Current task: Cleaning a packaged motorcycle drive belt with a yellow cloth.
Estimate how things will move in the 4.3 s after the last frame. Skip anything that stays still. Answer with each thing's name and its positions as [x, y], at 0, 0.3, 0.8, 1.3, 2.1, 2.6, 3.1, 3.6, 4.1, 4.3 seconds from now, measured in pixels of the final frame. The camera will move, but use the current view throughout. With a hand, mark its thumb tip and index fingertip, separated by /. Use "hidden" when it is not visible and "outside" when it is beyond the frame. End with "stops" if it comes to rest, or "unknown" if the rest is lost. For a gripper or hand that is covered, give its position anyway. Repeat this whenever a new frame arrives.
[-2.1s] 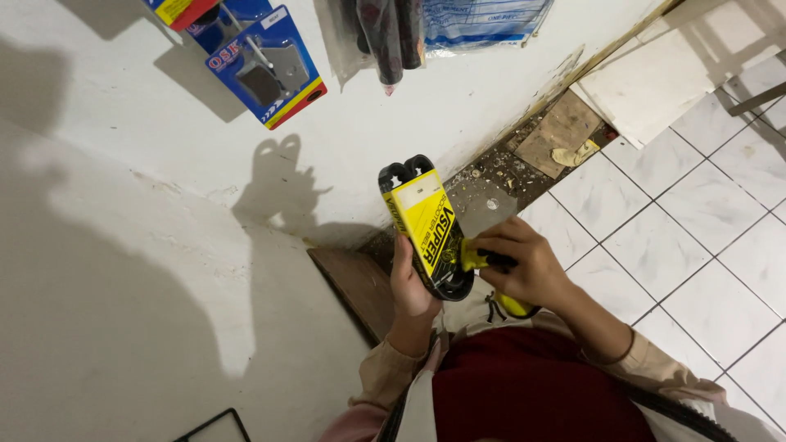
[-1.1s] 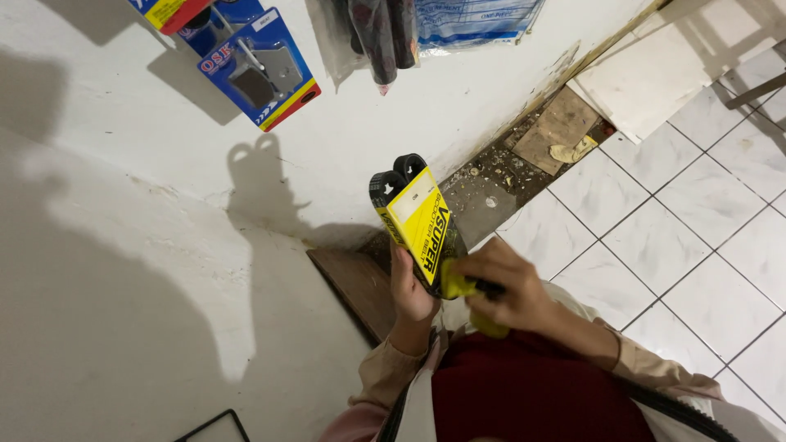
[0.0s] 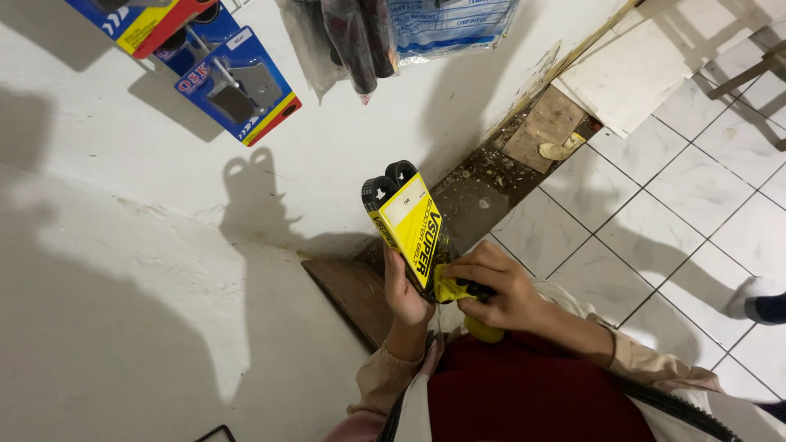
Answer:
black drive belt in yellow sleeve: [409, 231] [410, 231] [408, 230] [426, 249] [405, 245] [406, 246] [410, 236] [397, 233] [397, 230] [416, 243]
yellow cloth with black trim: [465, 296] [466, 295] [464, 295] [487, 250] [485, 221] [458, 226] [421, 260] [416, 261] [427, 264] [453, 206]
left hand: [389, 251]/[397, 216] [390, 250]/[399, 217] [387, 249]/[397, 216] [389, 259]/[411, 232] [363, 257]/[392, 228] [370, 235]/[393, 217] [377, 218]/[407, 211] [369, 219]/[399, 210] [366, 214]/[397, 206] [388, 221]/[409, 206]
right hand: [464, 299]/[448, 272] [467, 299]/[448, 271] [464, 300]/[446, 272] [482, 243]/[476, 211] [482, 211]/[480, 175] [457, 216]/[470, 160] [437, 264]/[423, 230] [433, 268]/[415, 230] [444, 268]/[425, 231] [465, 213]/[460, 167]

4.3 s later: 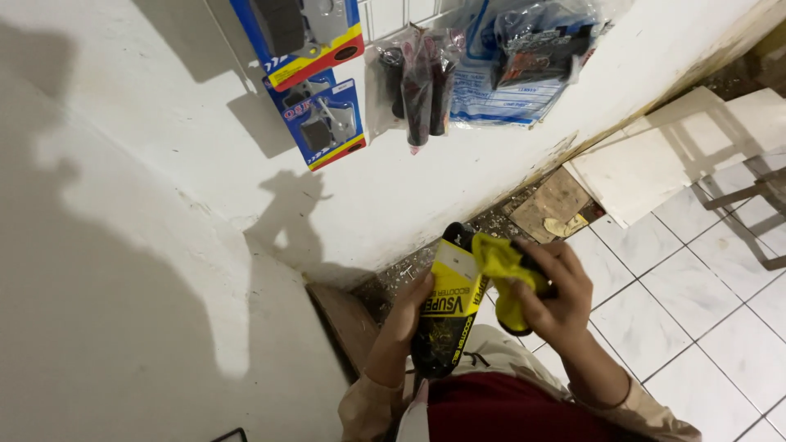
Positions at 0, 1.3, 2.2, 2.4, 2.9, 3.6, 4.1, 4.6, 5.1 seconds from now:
black drive belt in yellow sleeve: [450, 300] [453, 298] [462, 314] [454, 319] [473, 340] [487, 387] [493, 407] [495, 365] [439, 264]
yellow cloth with black trim: [508, 277] [480, 336] [529, 313] [536, 315] [530, 306] [516, 332] [515, 347] [528, 305] [522, 270]
left hand: [429, 274]/[446, 263] [433, 279]/[460, 283] [448, 294]/[456, 272] [443, 301]/[449, 277] [461, 321]/[472, 296] [478, 366]/[493, 357] [487, 382]/[498, 366] [483, 343]/[487, 339] [421, 269]/[428, 258]
right hand: [518, 286]/[521, 245] [494, 347]/[485, 314] [544, 322]/[542, 290] [551, 314]/[548, 280] [545, 312]/[553, 282] [510, 324]/[490, 307] [523, 350]/[499, 328] [539, 304]/[521, 279] [531, 261]/[537, 237]

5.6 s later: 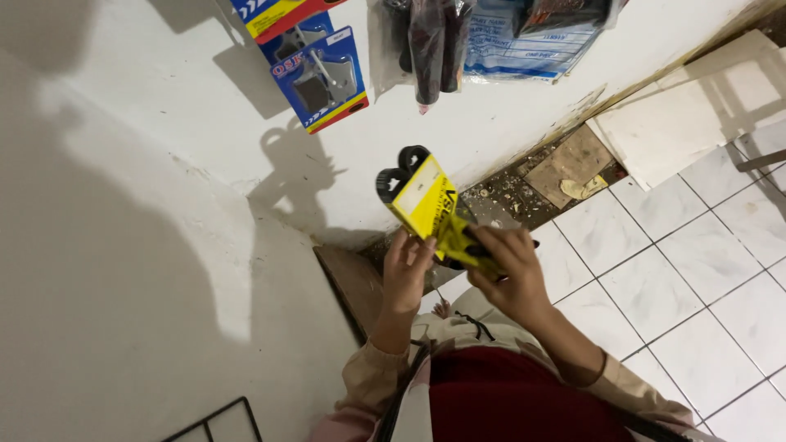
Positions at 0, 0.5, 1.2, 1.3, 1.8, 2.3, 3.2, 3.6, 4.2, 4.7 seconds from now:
yellow cloth with black trim: [473, 248] [491, 252] [479, 253] [455, 270] [444, 275] [463, 250] [450, 275] [465, 263] [443, 272] [461, 255]
left hand: [431, 242]/[429, 222] [410, 233]/[418, 220] [421, 233]/[427, 219] [419, 232]/[428, 217] [417, 237]/[426, 221] [412, 236]/[422, 220] [410, 231]/[420, 211] [411, 231]/[422, 211] [405, 234]/[417, 214] [413, 240]/[423, 220]
right hand: [472, 272]/[476, 228] [499, 266]/[507, 230] [488, 269]/[491, 232] [474, 289]/[468, 255] [468, 290]/[453, 259] [478, 269]/[474, 234] [470, 291]/[458, 255] [480, 274]/[473, 238] [463, 281]/[455, 248] [473, 265]/[476, 239]

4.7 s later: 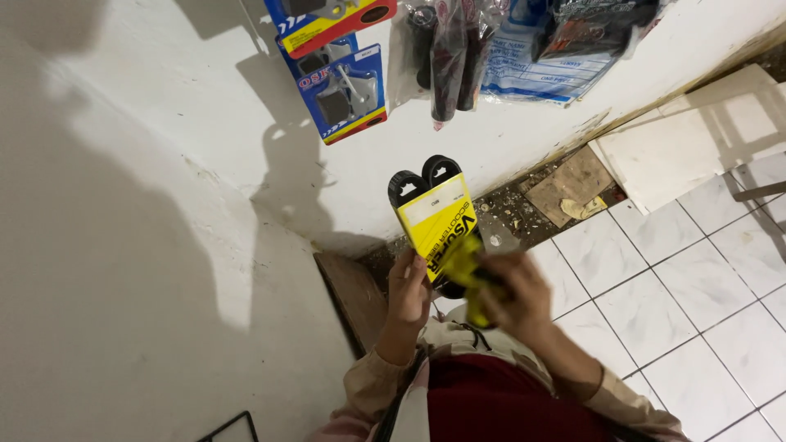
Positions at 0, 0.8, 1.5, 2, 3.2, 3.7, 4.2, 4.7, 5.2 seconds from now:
black drive belt in yellow sleeve: [438, 227] [463, 247] [472, 247] [451, 243] [488, 260] [486, 257] [474, 244] [454, 235] [446, 226]
yellow cloth with black trim: [470, 275] [474, 241] [444, 271] [505, 256] [520, 235] [533, 245] [505, 257] [508, 271] [488, 291]
left hand: [420, 255]/[430, 236] [423, 258]/[443, 248] [429, 267]/[442, 255] [413, 257]/[434, 243] [450, 274]/[464, 260] [446, 270]/[460, 256] [439, 264]/[453, 248] [421, 255]/[436, 239] [419, 254]/[431, 235]
right hand: [482, 285]/[486, 261] [490, 257]/[488, 225] [465, 286]/[457, 253] [519, 264]/[526, 232] [534, 249]/[550, 214] [541, 251]/[558, 226] [522, 273]/[533, 245] [521, 283]/[523, 253] [503, 307]/[501, 276]

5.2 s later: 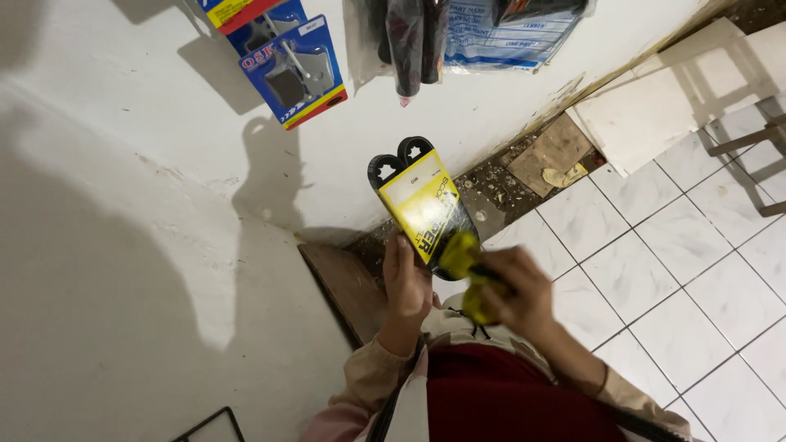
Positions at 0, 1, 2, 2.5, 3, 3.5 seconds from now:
yellow cloth with black trim: [470, 271] [452, 293] [452, 300] [452, 296] [444, 296] [448, 287]
left hand: [400, 240]/[411, 221] [388, 238]/[403, 217] [383, 236]/[408, 221] [388, 235]/[408, 216] [381, 231]/[403, 217] [396, 225]/[420, 216]
right hand: [487, 286]/[482, 255] [466, 305]/[460, 274] [466, 314]/[450, 287] [465, 309]/[448, 279] [453, 312]/[442, 281] [461, 302]/[445, 269]

